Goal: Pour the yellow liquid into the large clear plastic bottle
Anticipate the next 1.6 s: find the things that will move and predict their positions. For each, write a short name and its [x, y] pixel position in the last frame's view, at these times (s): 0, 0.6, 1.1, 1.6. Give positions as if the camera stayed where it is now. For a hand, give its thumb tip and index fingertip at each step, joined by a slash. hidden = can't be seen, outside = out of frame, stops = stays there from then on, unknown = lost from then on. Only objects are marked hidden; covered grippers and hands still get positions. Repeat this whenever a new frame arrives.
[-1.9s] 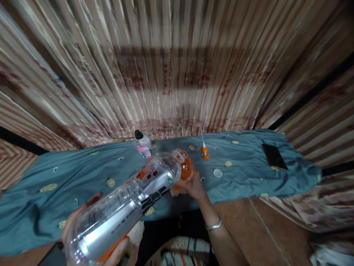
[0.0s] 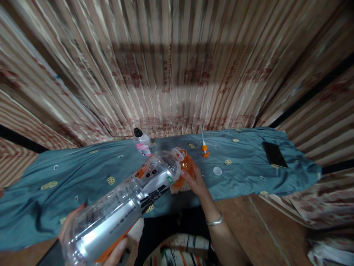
left hand: [120, 229]/[77, 205] [119, 227]/[77, 205] [116, 226]/[79, 205] [113, 227]/[76, 206]
right hand: [175, 170]/[175, 152] [173, 170]/[177, 149] [170, 174]/[177, 148] [166, 175]/[177, 148]

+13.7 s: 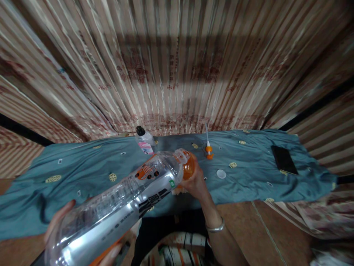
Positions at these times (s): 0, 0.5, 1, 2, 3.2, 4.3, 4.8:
left hand: [109, 231]/[63, 203] [116, 232]/[60, 200] [121, 233]/[66, 205] [122, 249]/[70, 208] unknown

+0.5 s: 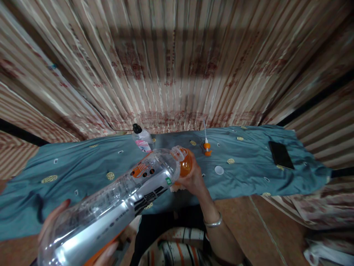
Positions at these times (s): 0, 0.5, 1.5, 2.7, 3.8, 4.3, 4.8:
left hand: [114, 231]/[54, 201] [119, 231]/[61, 206] [120, 247]/[65, 208] unknown

